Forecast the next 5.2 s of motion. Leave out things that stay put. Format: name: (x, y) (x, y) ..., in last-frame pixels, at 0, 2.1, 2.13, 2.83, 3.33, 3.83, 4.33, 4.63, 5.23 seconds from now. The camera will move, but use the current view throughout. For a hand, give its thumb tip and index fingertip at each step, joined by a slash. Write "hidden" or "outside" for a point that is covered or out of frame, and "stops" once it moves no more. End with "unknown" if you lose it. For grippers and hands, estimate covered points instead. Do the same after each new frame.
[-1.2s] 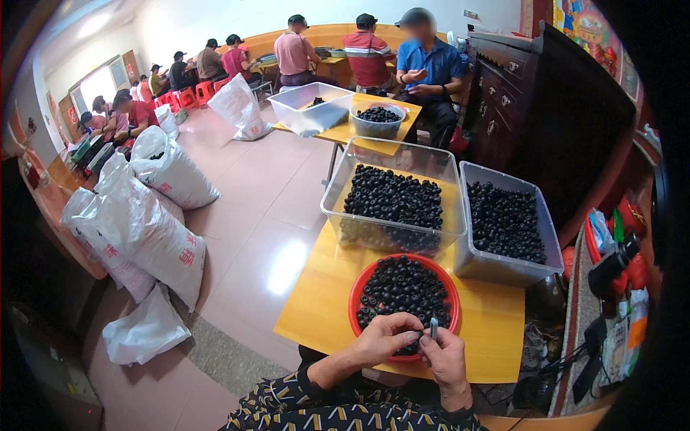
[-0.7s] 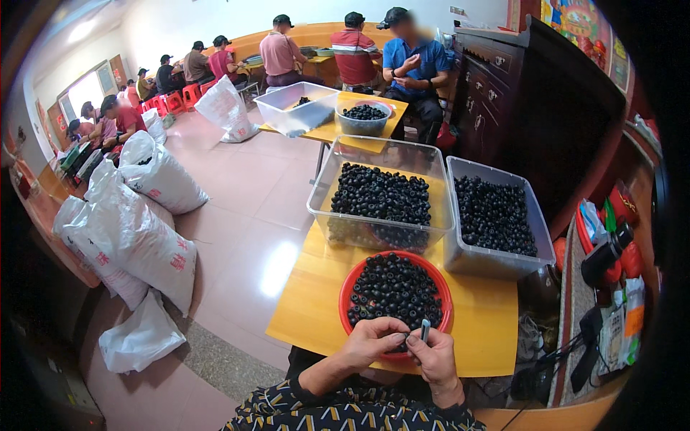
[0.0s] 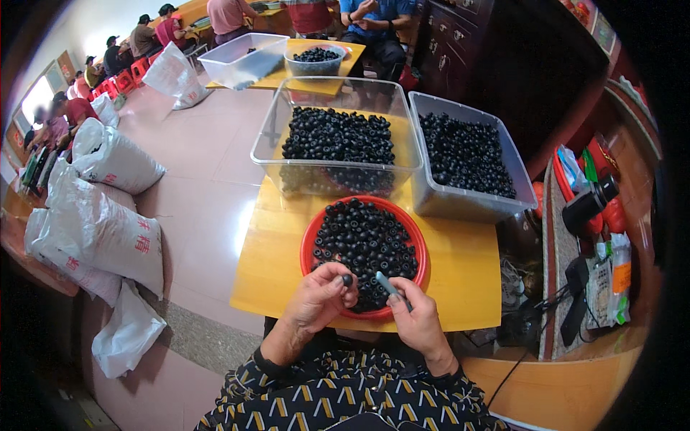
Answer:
light blue utility knife: (392, 290) (384, 295) (384, 294) (393, 292) (382, 306) (382, 303) (391, 286) (386, 289) (412, 285)
small black round cap: (347, 280) (366, 305) (367, 304) (371, 296) (358, 289) (358, 291) (365, 299) (369, 299) hidden
left hand: (339, 281)/(346, 272) (357, 303)/(363, 295) (357, 302)/(364, 295) (360, 296)/(372, 286) (347, 281)/(356, 279) (348, 281)/(356, 281) (359, 293)/(366, 291) (361, 292)/(368, 291) (354, 149)/(361, 149)
right hand: (393, 298)/(393, 284) (371, 305)/(373, 301) (372, 304)/(372, 300) (389, 300)/(385, 288) (386, 313)/(385, 294) (387, 313)/(388, 292) (394, 295)/(395, 278) (375, 301)/(371, 288) (403, 296)/(398, 286)

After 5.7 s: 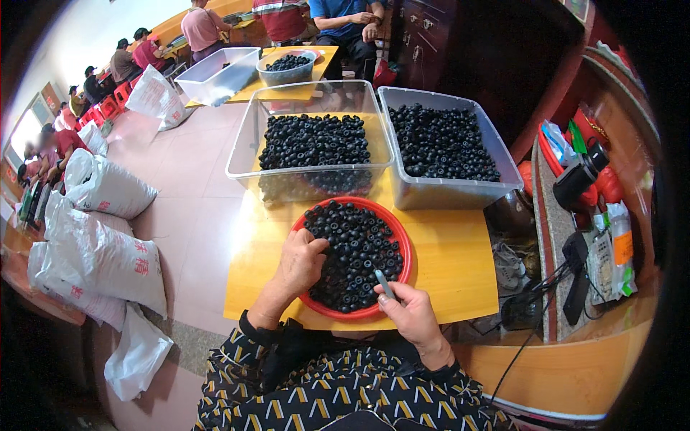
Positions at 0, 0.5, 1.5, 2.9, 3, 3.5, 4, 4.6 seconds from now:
light blue utility knife: (386, 288) (380, 288) (368, 289) (389, 266) (393, 267) (365, 286) (370, 287) (372, 294)
small black round cap: hidden (337, 278) (338, 290) (351, 324) (352, 323) (347, 298) (354, 295) (338, 284)
left hand: (319, 255)/(324, 245) (337, 282)/(338, 269) (330, 292)/(337, 283) (337, 316)/(343, 305) (345, 326)/(351, 315) (342, 296)/(346, 290) (347, 296)/(353, 288) (330, 287)/(342, 277)
right hand: (381, 300)/(376, 291) (375, 299)/(371, 290) (367, 298)/(365, 280) (387, 283)/(387, 267) (395, 275)/(396, 260) (349, 298)/(350, 281) (367, 296)/(361, 281) (375, 301)/(375, 287)

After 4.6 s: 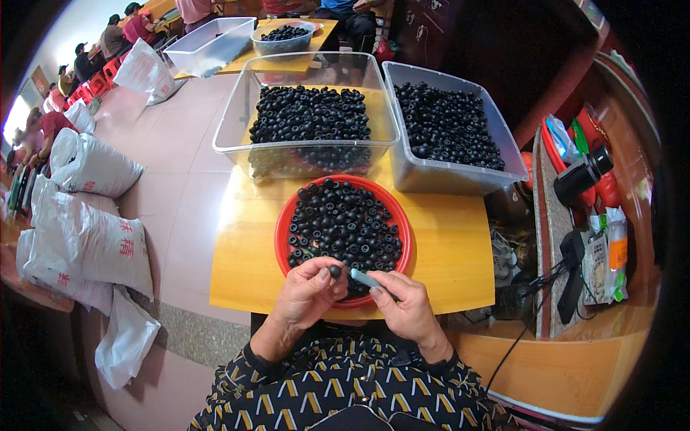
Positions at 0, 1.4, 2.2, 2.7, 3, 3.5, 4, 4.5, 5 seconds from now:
light blue utility knife: (370, 282) (369, 284) (397, 269) (385, 276) (383, 278) (367, 277) (356, 286) (358, 285) (370, 268)
small black round cap: (334, 272) (354, 291) hidden hidden hidden hidden hidden hidden hidden
small black round cap: hidden hidden hidden hidden hidden (323, 259) (326, 270) (329, 272) (338, 282)
left hand: (325, 275)/(339, 263) (346, 288)/(352, 283) (326, 228)/(326, 218) (327, 238)/(331, 229) (326, 245)/(334, 232) (317, 261)/(321, 254) (317, 270)/(323, 263) (319, 272)/(326, 264) (329, 282)/(339, 276)
right hand: (373, 290)/(373, 275) (356, 294)/(353, 280) (391, 280)/(385, 276) (378, 288)/(374, 279) (376, 287)/(373, 281) (370, 286)/(365, 275) (361, 295)/(360, 276) (362, 294)/(362, 274) (376, 274)/(376, 260)

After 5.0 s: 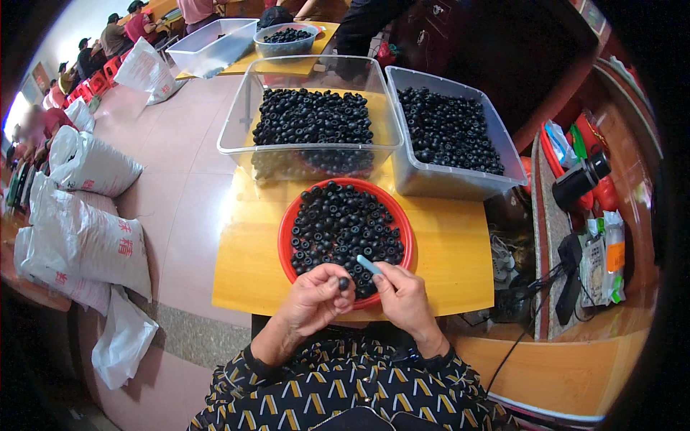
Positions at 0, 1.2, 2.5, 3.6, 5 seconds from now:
light blue utility knife: (373, 269) (371, 291) (372, 282) (383, 293) (380, 281)
small black round cap: (343, 283) (345, 275) (356, 288) (358, 279) (349, 284)
left hand: (334, 283)/(344, 277) (335, 272)/(345, 266) (349, 289)/(357, 280) (348, 278)/(357, 269) (338, 287)/(349, 279)
right hand: (379, 276)/(379, 262) (377, 297)/(375, 280) (359, 293)/(356, 281) (386, 300)/(386, 283) (374, 290)/(370, 275)

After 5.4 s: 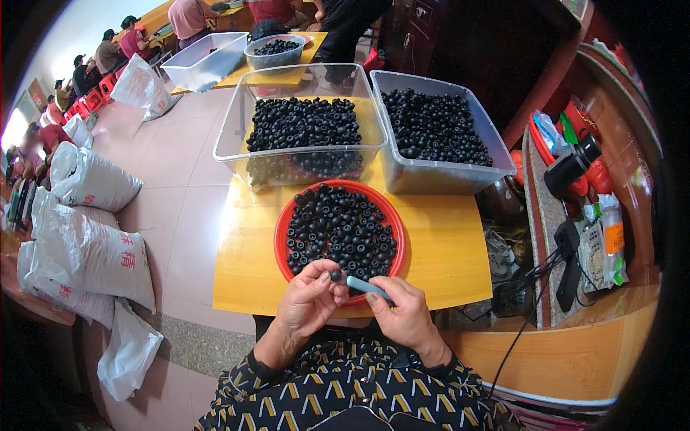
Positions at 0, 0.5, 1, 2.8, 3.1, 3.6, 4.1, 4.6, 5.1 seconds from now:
light blue utility knife: (369, 288) (367, 289) (365, 287) (434, 260) (429, 256) (425, 262) (429, 260) (377, 259) (363, 257)
small black round cap: hidden hidden hidden hidden hidden hidden (331, 247) (326, 263) (343, 272)
left hand: (325, 276)/(333, 266) (327, 278)/(335, 269) (325, 279)/(335, 269) (291, 133)/(291, 125) (317, 220)/(317, 213) (316, 233)/(318, 226) (330, 252)/(330, 241) (319, 265)/(324, 255) (338, 273)/(341, 262)
right hand: (370, 296)/(374, 281) (368, 296)/(372, 283) (368, 295)/(372, 281) (433, 250)/(426, 252) (427, 249)/(420, 250) (423, 254)/(417, 256) (426, 253)/(421, 255) (368, 270)/(364, 263) (346, 268)/(349, 268)

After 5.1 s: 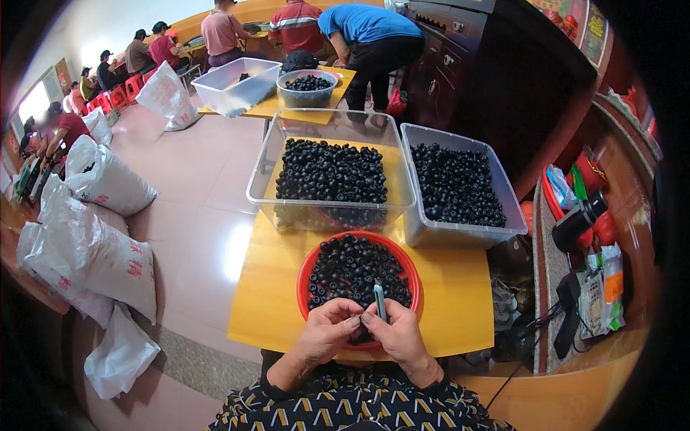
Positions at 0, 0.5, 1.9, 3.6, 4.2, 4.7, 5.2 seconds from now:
light blue utility knife: (381, 307) (384, 311) (387, 319) (376, 322) (390, 322) (392, 329) (393, 327)
small black round cap: (360, 319) (363, 322) (364, 327) (359, 328) (371, 335) stops
left hand: (356, 320)/(359, 309) (359, 326)/(361, 315) (358, 328)/(363, 319) (354, 324)/(358, 316) (365, 335)/(370, 324) (367, 340)/(373, 330) (363, 333)/(367, 328)
right hand: (364, 316)/(366, 316) (372, 316)/(369, 317) (376, 324)/(373, 324) (365, 329)/(368, 320) (378, 331)/(377, 331) (379, 340)/(375, 337) (378, 334)/(375, 335)

